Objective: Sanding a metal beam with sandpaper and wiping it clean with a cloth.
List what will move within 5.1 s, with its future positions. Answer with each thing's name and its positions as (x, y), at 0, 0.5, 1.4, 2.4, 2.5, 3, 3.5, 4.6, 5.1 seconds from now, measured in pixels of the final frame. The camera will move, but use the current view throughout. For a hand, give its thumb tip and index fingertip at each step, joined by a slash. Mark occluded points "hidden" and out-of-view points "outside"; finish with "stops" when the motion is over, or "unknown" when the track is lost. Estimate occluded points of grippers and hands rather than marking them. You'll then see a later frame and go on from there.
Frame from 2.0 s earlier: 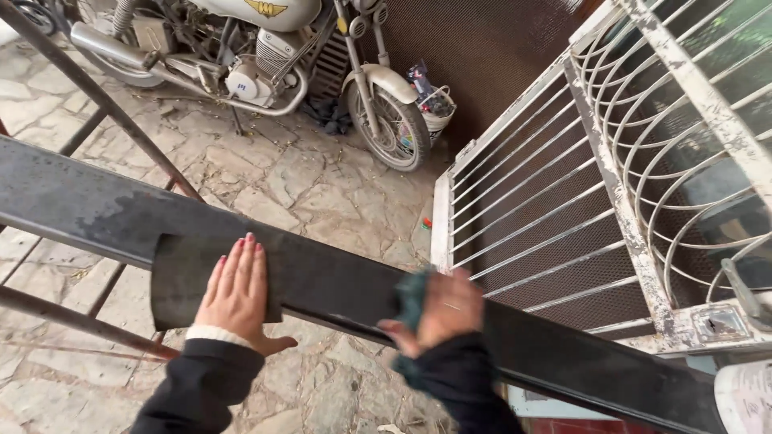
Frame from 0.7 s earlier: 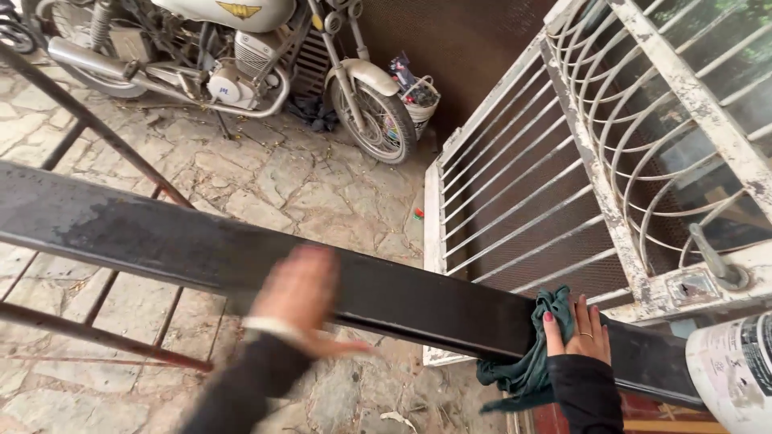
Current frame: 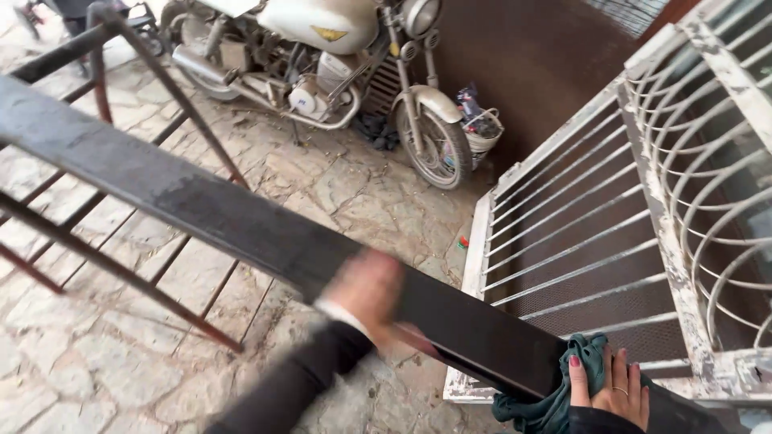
dark sandpaper sheet: (344, 277) (308, 263) (368, 269) (394, 306) (375, 293) (406, 312) (318, 260) (344, 268) (425, 311)
left hand: (424, 344)/(398, 271) (411, 316)/(359, 240) (426, 359)/(408, 263) (475, 349)/(421, 268) (470, 346)/(421, 272) (487, 368)/(438, 282) (411, 333)/(379, 244) (438, 345)/(408, 254) (482, 397)/(460, 297)

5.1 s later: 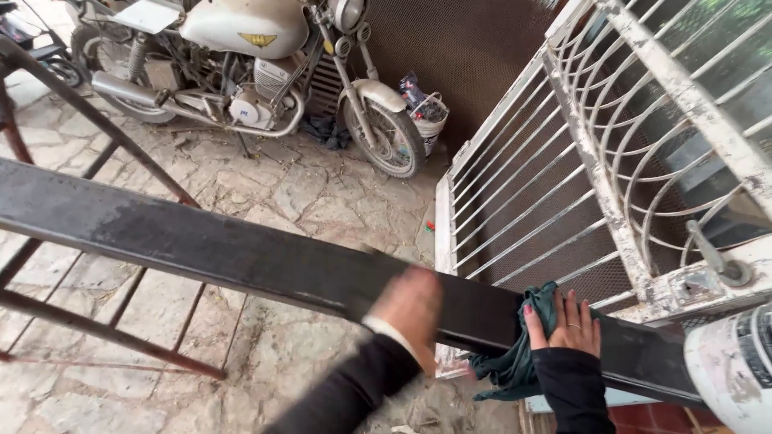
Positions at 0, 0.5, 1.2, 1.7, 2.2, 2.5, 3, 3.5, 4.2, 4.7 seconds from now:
dark sandpaper sheet: (388, 293) (366, 291) (378, 305) (308, 276) (306, 258) (294, 258) (327, 270) (317, 258) (363, 300) (296, 274)
left hand: (453, 361)/(420, 273) (448, 354)/(410, 267) (457, 372)/(417, 282) (399, 327)/(354, 251) (388, 323)/(355, 244) (373, 327)/(345, 243) (390, 345)/(369, 259) (385, 332)/(363, 255) (436, 352)/(397, 272) (396, 312)/(346, 247)

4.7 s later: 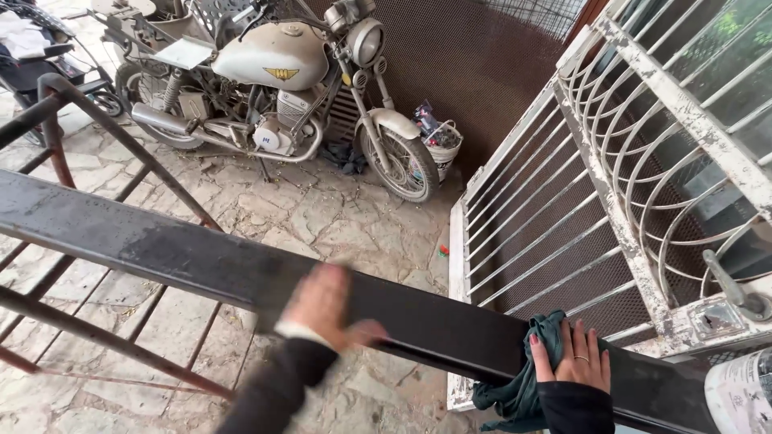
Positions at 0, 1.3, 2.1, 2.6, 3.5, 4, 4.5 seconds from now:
dark sandpaper sheet: (299, 297) (301, 290) (367, 324) (297, 295) (335, 310) (277, 289) (242, 276)
left hand: (396, 338)/(349, 271) (395, 327)/(338, 262) (439, 376)/(405, 296) (382, 318)/(335, 259) (411, 351)/(372, 283) (357, 307)/(318, 257) (341, 299)/(296, 260)

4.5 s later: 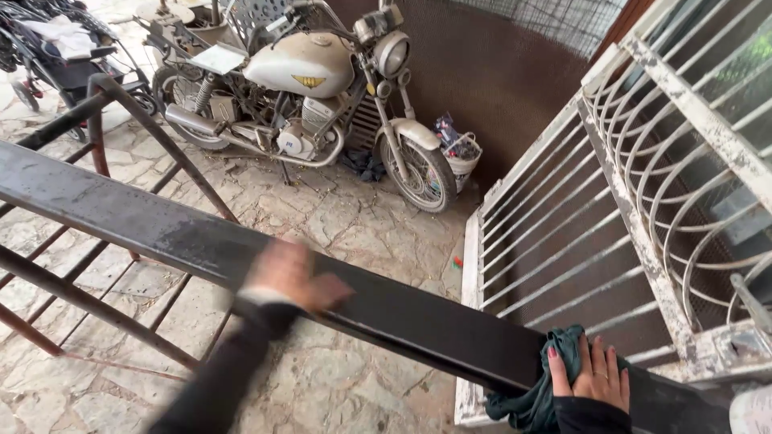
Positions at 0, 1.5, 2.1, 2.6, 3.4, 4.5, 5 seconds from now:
dark sandpaper sheet: (268, 271) (367, 287) (370, 304) (322, 285) (370, 310) (306, 297) (299, 295)
left hand: (361, 299)/(319, 259) (444, 341)/(411, 268) (441, 363)/(415, 290) (411, 327)/(366, 263) (444, 364)/(395, 275) (352, 353)/(348, 277) (346, 307)/(335, 270)

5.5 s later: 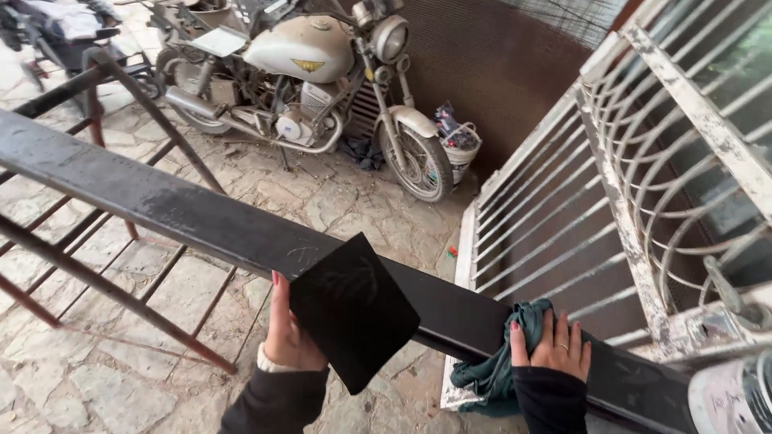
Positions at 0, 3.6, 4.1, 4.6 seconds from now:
dark sandpaper sheet: (353, 312) (743, 164) (386, 281) (381, 280)
dark green cloth: (507, 359) (536, 351) stops
left hand: (275, 272)/(343, 256) (652, 160)/(645, 152) (335, 301)/(358, 284) (430, 347)/(406, 269)

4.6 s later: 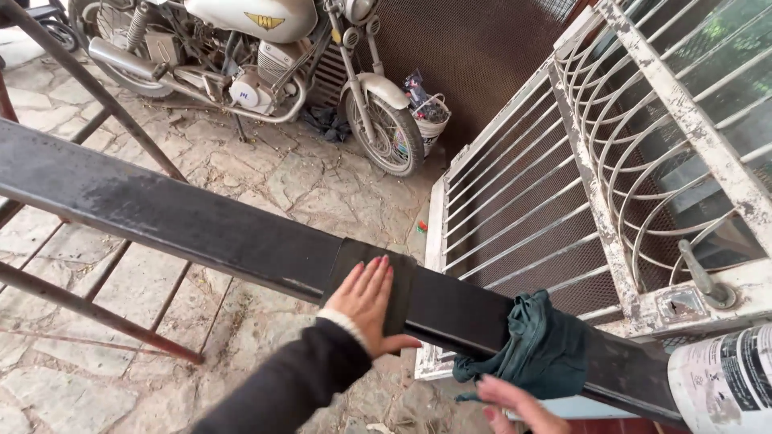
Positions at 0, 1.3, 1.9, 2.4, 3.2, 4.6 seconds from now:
dark sandpaper sheet: (369, 285) (288, 262) (355, 302) (256, 264) (259, 246) (375, 305)
dark green cloth: (531, 347) (523, 348) (515, 348) (518, 347) (520, 355) (514, 351)
left hand: (426, 355)/(395, 271) (396, 283)/(336, 235) (424, 339)/(380, 260) (328, 315)/(300, 236) (335, 307)/(304, 229) (432, 355)/(384, 270)
right hand: (496, 410)/(488, 374) (497, 331)/(536, 291) (519, 317)/(539, 290) (530, 306)/(547, 300) (532, 308)/(548, 299) (519, 312)/(540, 297)

